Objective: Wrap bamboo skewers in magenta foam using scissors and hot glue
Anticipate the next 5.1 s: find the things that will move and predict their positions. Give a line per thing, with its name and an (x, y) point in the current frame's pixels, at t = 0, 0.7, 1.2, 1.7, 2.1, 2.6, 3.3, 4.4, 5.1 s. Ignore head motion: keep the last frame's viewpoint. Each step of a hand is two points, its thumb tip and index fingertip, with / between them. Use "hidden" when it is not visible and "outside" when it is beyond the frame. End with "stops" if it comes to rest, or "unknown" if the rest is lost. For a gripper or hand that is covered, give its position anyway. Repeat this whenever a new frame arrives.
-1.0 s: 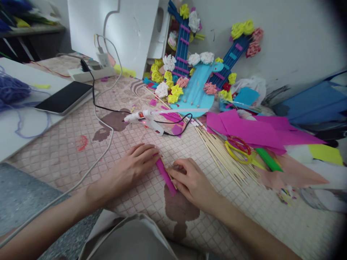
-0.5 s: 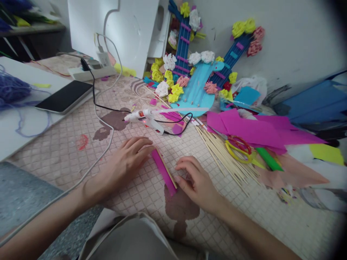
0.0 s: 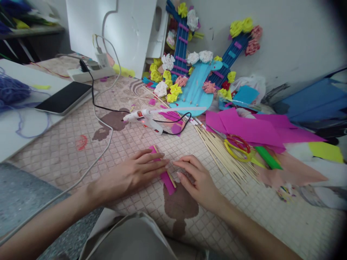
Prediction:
magenta foam strip with bamboo skewer: (163, 170) (161, 171) (161, 171) (160, 170) (165, 168) (169, 165) (168, 164) (178, 144) (174, 140)
left hand: (154, 178)/(172, 172) (148, 182)/(166, 178) (145, 165)/(164, 158) (150, 158)/(164, 150) (151, 161)/(164, 154) (164, 159)/(167, 160) (162, 157)/(164, 158) (170, 140)/(170, 141) (167, 137)/(166, 141)
right hand: (180, 174)/(172, 164) (177, 177)/(169, 167) (177, 179)/(168, 170) (174, 176)/(172, 179) (173, 193)/(176, 184) (184, 178)/(181, 180) (184, 175)/(183, 178) (196, 147)/(195, 145) (178, 212)/(173, 181)

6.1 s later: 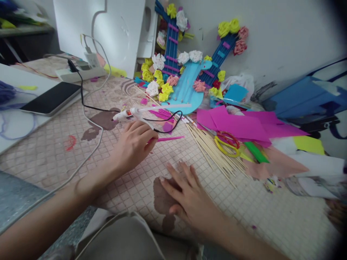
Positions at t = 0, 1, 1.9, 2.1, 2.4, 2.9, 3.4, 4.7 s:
magenta foam strip with bamboo skewer: (163, 139) (163, 141) (164, 140) (164, 143) (167, 145) (171, 153) (167, 168) (166, 167)
left hand: (157, 138)/(156, 140) (156, 138)/(156, 141) (157, 138)/(157, 141) (157, 141)/(158, 143) (161, 144)/(161, 146) (164, 155)/(166, 157) (155, 169)/(159, 165) (157, 159)/(157, 162)
right hand: (170, 205)/(163, 179) (175, 218)/(169, 185) (193, 203)/(184, 179) (193, 180)/(186, 163) (214, 153)/(210, 139) (198, 161)/(196, 143) (186, 164)/(179, 160) (177, 164)/(177, 166)

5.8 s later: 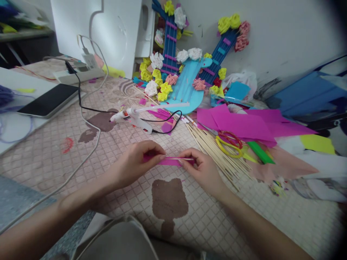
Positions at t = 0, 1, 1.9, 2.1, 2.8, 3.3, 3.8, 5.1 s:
left hand: (162, 157)/(165, 157) (158, 157)/(165, 155) (162, 158)/(161, 157) (161, 156)/(160, 155) (173, 156)/(175, 159) (164, 155)/(169, 157) (163, 158)/(161, 155) (163, 151)/(160, 147)
right hand: (181, 160)/(179, 159) (179, 161)/(178, 158) (182, 156)/(182, 155) (183, 156)/(182, 155) (182, 157)/(182, 157) (183, 157)/(183, 156) (182, 158)/(183, 156) (178, 166)/(182, 149)

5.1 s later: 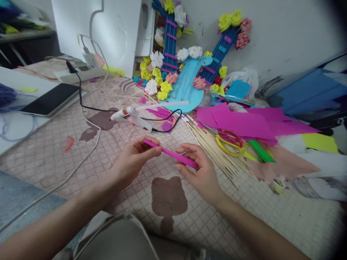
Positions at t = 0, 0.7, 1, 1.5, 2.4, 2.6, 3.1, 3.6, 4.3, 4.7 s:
magenta foam strip with bamboo skewer: (170, 153) (170, 153) (169, 156) (160, 165) (130, 166) (125, 164) (110, 156) (116, 153) (119, 154) (120, 154)
white hot glue gun: (130, 115) (130, 115) (130, 115) (130, 115) (130, 115) (130, 115) (129, 117) (162, 133) stops
left hand: (162, 149)/(159, 145) (164, 151)/(160, 140) (161, 155)/(157, 149) (153, 156)/(158, 157) (137, 164)/(137, 162) (131, 159)/(133, 156) (112, 149)/(115, 145) (118, 147)/(120, 145) (123, 148)/(122, 145) (123, 149)/(122, 145)
right hand: (177, 164)/(181, 147) (181, 159)/(182, 154) (180, 160)/(181, 157) (171, 161)/(173, 162) (139, 156)/(140, 146) (147, 134)/(146, 135) (134, 127)/(132, 123) (162, 147)/(160, 144) (160, 147)/(165, 149) (161, 147)/(166, 148)

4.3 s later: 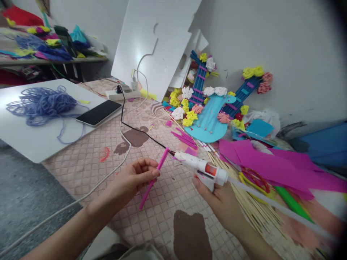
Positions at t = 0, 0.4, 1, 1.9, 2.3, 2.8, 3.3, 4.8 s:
magenta foam strip with bamboo skewer: (155, 177) (155, 177) (155, 177) (154, 176) (155, 178) (155, 175) (155, 173) (156, 169)
white hot glue gun: (203, 170) (204, 170) (202, 172) (199, 177) (202, 171) (198, 179) (193, 185) (186, 201)
left hand: (161, 173)/(157, 168) (161, 173)/(157, 168) (160, 172)/(156, 167) (160, 171)/(154, 168) (160, 173)/(155, 168) (160, 170)/(155, 166) (158, 168)/(153, 164) (158, 165)/(151, 160)
right hand: (194, 179)/(197, 181) (195, 179)/(198, 181) (194, 182)/(198, 185) (193, 188)/(196, 191) (195, 181)/(198, 184) (192, 190)/(194, 196) (190, 196)/(196, 205) (186, 211)/(196, 219)

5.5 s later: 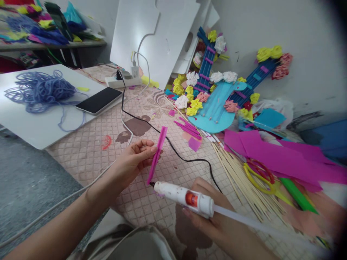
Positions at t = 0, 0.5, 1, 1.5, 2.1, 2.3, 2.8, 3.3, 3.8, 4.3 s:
magenta foam strip with bamboo skewer: (157, 155) (158, 157) (159, 160) (159, 160) (158, 165) (157, 166) (158, 164) (162, 166) (171, 172) (183, 179)
white hot glue gun: (185, 196) (195, 184) (197, 174) (195, 177) (202, 140) (180, 115) (164, 112) stops
left hand: (158, 149)/(153, 146) (159, 151)/(153, 148) (160, 154)/(154, 150) (161, 154)/(155, 150) (161, 159)/(155, 154) (160, 159)/(155, 154) (161, 157)/(159, 153) (166, 160)/(165, 155) (177, 164)/(177, 159) (188, 172)/(186, 168)
right hand: (185, 206)/(196, 213) (192, 193)/(204, 203) (193, 183)/(201, 192) (192, 185)/(201, 194) (194, 150)/(192, 148) (177, 123)/(176, 124) (163, 120)/(165, 117) (165, 126)/(164, 114) (180, 150)/(171, 152) (182, 156)/(180, 160)

